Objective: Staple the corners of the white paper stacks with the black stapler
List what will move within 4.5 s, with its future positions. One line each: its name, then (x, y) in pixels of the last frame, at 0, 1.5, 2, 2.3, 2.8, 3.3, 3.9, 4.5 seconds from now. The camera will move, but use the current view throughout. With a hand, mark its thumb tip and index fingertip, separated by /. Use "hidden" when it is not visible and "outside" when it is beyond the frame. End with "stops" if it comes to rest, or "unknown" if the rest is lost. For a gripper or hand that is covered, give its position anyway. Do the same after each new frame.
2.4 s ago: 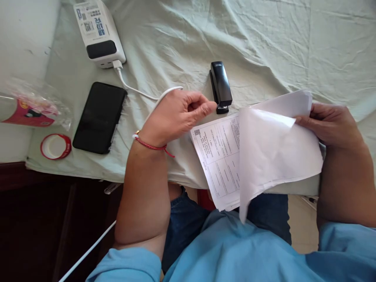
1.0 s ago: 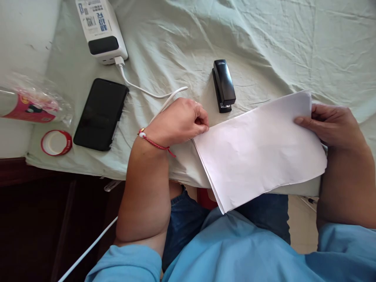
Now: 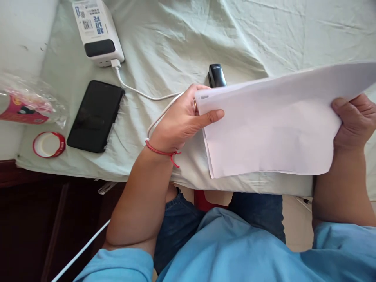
white paper stack: (275, 127) (278, 91) (261, 136) (259, 141) (265, 136) (268, 133) (273, 129) (273, 127)
black stapler: (217, 78) (217, 78) (217, 78) (217, 78) (217, 78) (217, 78) (217, 78) (218, 87)
left hand: (227, 107)/(218, 95) (234, 118)/(228, 118) (213, 116)/(215, 123) (211, 123)/(211, 133) (208, 115)/(218, 119) (210, 117)/(213, 124) (212, 107)/(216, 96) (211, 105)/(226, 100)
right hand: (328, 102)/(333, 98) (313, 115)/(320, 107) (291, 126)/(294, 129) (298, 116)/(297, 116) (305, 111)/(303, 110) (307, 109)/(307, 107) (312, 109)/(318, 107) (313, 107)/(312, 109)

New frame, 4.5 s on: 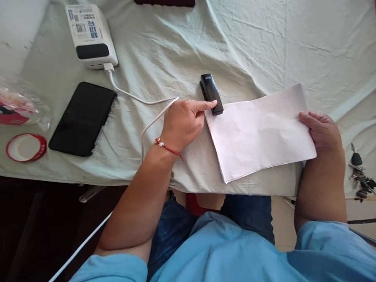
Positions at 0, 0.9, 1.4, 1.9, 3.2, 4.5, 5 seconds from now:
white paper stack: (261, 132) (255, 133) (260, 135) (253, 142) (262, 106) (260, 117) (260, 121)
black stapler: (211, 94) (202, 83) stops
left hand: (204, 110)/(218, 106) (209, 99)/(205, 79) (208, 119)/(203, 103) (215, 123)/(205, 133) (222, 122)/(207, 135) unknown
right hand: (295, 115)/(295, 116) (288, 118)/(287, 115) (297, 117)/(298, 111) (285, 120)/(287, 117) (301, 109)/(302, 106) (298, 113)/(300, 107) (297, 114)/(299, 107)

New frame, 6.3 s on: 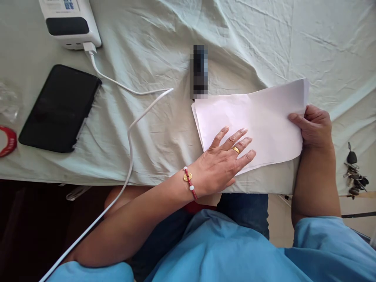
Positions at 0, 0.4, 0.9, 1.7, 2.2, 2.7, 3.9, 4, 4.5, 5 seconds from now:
white paper stack: (253, 127) (254, 125) (254, 125) (257, 139) (254, 130) (253, 130) (252, 126) (251, 128) (252, 128) (253, 125)
left hand: (235, 175)/(252, 155) (235, 164)/(240, 143) (240, 170)/(236, 153) (206, 119)/(212, 123) (196, 110)/(198, 109) (194, 107)/(191, 91) (191, 106)/(191, 99) (190, 107)/(190, 98) (193, 106)/(200, 104) (193, 100)/(193, 82)
right hand: (288, 116)/(290, 113) (289, 115)/(290, 112) (289, 116)/(291, 113) (292, 118)/(292, 113) (294, 113)/(293, 109) (293, 111)/(293, 108) (293, 109)/(294, 107) (292, 110)/(293, 108) (290, 112)/(291, 107) (293, 111)/(293, 106)

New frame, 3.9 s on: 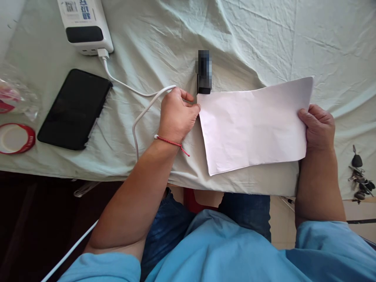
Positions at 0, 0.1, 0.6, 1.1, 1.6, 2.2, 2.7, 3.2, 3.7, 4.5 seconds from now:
white paper stack: (254, 128) (254, 129) (254, 130) (256, 127) (257, 126) (256, 132) (256, 132) (254, 131) (253, 124) (253, 140)
left hand: (195, 107)/(195, 100) (194, 108)/(194, 100) (197, 108)/(203, 106) (197, 102)/(198, 85) (196, 104)/(205, 83) (198, 108)/(201, 83) (205, 121)/(199, 118) (205, 116)/(196, 121) (205, 107)/(194, 121) (207, 110)/(192, 126)
right hand: (296, 111)/(297, 109) (295, 112)/(296, 110) (293, 114)/(293, 109) (296, 113)/(296, 108) (295, 112)/(295, 109) (297, 115)/(295, 112) (299, 117)/(298, 112) (293, 117)/(293, 113) (291, 117)/(292, 111) (287, 121)/(287, 116)

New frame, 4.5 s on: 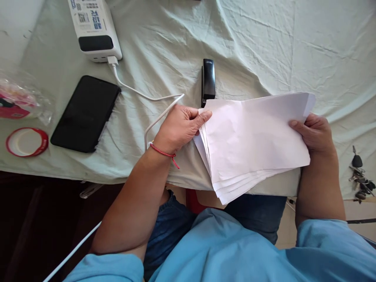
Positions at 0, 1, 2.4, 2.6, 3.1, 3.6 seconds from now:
white paper stack: (256, 141) (254, 149) (247, 150) (247, 150) (249, 150) (259, 144)
left hand: (211, 113)/(197, 128) (200, 130)/(199, 136) (199, 131)/(195, 136) (198, 135)/(193, 139) (201, 134)/(199, 139) (205, 132)/(207, 132)
right hand: (288, 123)/(288, 118) (288, 124)/(287, 119) (286, 125)/(288, 120) (285, 125)/(288, 120) (286, 124)/(289, 120) (299, 118)/(304, 118)

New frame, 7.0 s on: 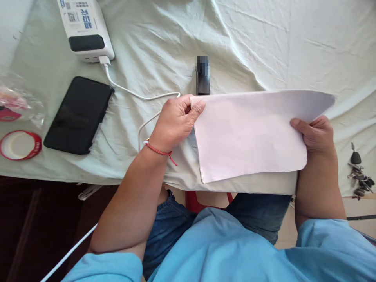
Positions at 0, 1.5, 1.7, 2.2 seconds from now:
left hand: (205, 105)/(204, 110) (196, 107)/(195, 90) (195, 106)/(195, 92) (192, 102)/(202, 85)
right hand: (290, 121)/(293, 120) (285, 113)/(286, 112) stops

